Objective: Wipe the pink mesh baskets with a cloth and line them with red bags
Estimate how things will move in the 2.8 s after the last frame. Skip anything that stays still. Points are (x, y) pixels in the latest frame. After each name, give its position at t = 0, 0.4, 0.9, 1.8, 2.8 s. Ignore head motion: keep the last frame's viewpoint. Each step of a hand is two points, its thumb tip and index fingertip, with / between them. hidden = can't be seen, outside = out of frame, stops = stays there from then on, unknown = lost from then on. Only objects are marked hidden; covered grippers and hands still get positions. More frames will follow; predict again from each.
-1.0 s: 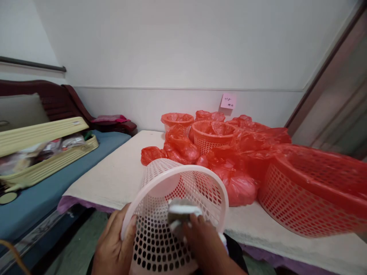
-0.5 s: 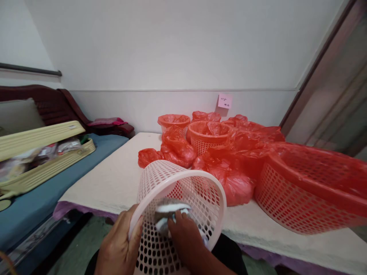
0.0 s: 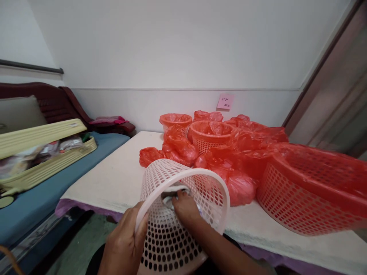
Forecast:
white and brown cloth: (173, 196) (176, 205) (197, 205) (175, 214) (177, 190)
left hand: (144, 217)/(150, 201) (146, 205)/(149, 195) (139, 206)/(142, 200) (139, 229)/(141, 215) (133, 225)/(137, 210)
right hand: (177, 202)/(175, 201) (186, 217)/(181, 213) (216, 218)/(205, 210) (180, 194)/(178, 187) (188, 203)/(181, 190)

